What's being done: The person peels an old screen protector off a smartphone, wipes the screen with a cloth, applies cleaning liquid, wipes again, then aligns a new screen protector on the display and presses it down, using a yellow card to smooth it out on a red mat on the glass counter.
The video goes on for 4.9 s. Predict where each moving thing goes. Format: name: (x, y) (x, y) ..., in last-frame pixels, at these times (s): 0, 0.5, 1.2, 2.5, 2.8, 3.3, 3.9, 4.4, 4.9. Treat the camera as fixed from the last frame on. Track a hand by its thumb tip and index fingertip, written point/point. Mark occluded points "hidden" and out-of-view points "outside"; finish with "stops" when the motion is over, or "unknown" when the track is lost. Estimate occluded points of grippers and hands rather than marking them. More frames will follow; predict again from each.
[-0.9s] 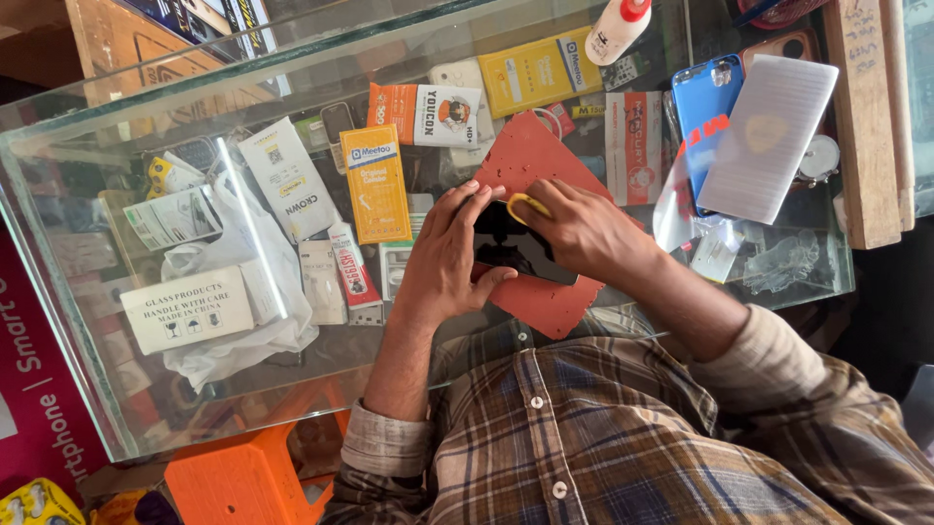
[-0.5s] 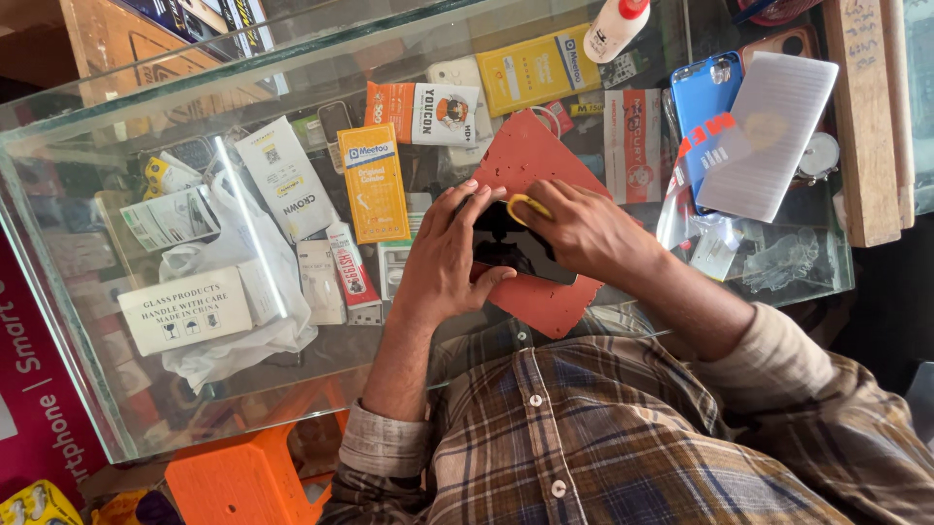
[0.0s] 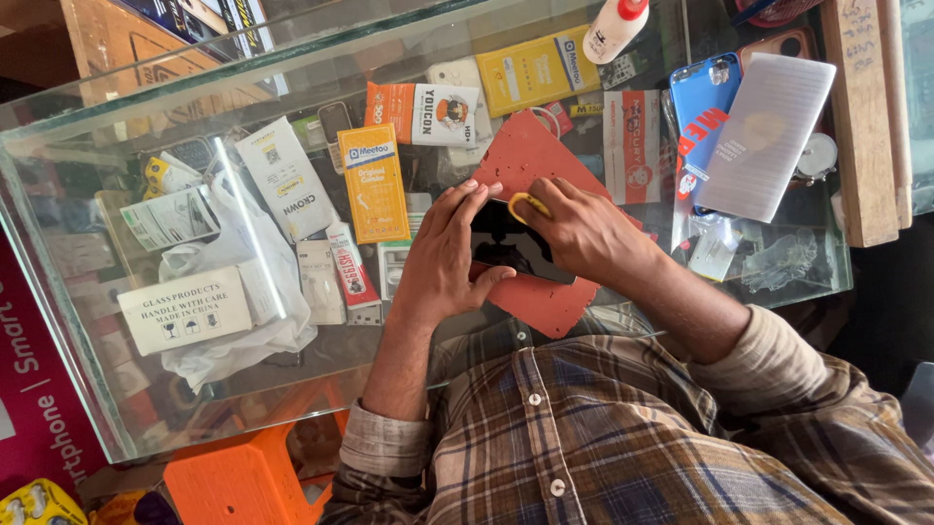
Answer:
yellow cleaning cloth: (525, 207) (522, 208) (591, 202) (609, 202) (609, 203) (594, 200) (594, 200) (603, 199) (566, 216)
left hand: (523, 273)/(484, 186) (523, 274)/(485, 187) (503, 223)/(503, 198) (515, 182)/(503, 188) (490, 165)/(470, 170) (493, 204)/(486, 205) (488, 201)/(482, 205) (491, 192)/(484, 190) (482, 248)/(437, 159)
right hand: (539, 238)/(516, 204) (542, 237)/(516, 205) (609, 220)/(585, 194) (615, 212)/(603, 186) (615, 212)/(603, 185) (600, 217)/(593, 186) (597, 214)/(591, 186) (607, 208)/(598, 183) (587, 234)/(558, 208)

